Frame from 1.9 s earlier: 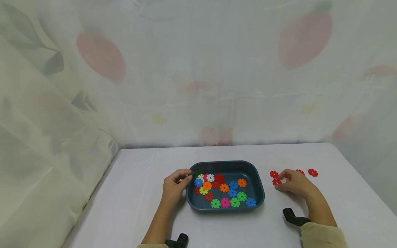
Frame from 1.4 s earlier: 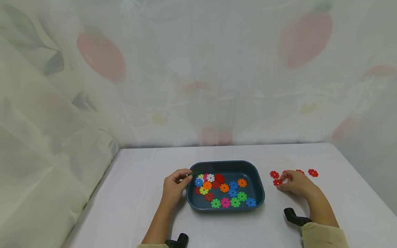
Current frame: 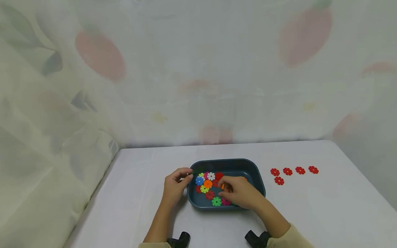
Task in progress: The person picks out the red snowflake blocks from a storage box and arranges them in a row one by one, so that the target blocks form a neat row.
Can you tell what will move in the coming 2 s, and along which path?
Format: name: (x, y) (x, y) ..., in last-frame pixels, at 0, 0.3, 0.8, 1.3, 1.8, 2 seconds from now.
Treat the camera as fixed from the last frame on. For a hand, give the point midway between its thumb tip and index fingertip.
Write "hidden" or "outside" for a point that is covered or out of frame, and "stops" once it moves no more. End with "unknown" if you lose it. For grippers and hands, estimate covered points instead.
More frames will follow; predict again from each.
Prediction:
red snowflake block: (210, 196) (210, 196) (215, 195) (216, 194) (217, 190) (219, 186)
right hand: (215, 194) (206, 199) (210, 197) (211, 197) (212, 194) (216, 190)

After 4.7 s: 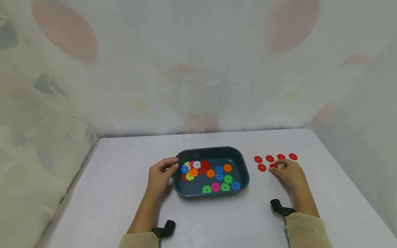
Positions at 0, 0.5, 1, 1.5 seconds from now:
right hand: (270, 168) (270, 169) (270, 168) (265, 157)

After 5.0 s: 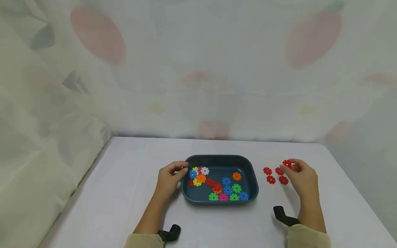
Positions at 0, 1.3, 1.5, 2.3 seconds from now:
red snowflake block: (287, 163) (296, 177) stops
right hand: (283, 164) (294, 178) (295, 177) (249, 160)

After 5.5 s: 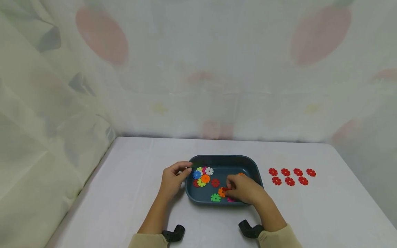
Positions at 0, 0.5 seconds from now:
red snowflake block: (226, 189) (230, 179)
right hand: (223, 193) (224, 183)

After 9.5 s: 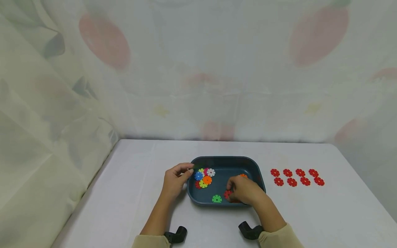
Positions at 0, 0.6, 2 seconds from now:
red snowflake block: (228, 194) (228, 186) hidden
right hand: (223, 197) (223, 189) unknown

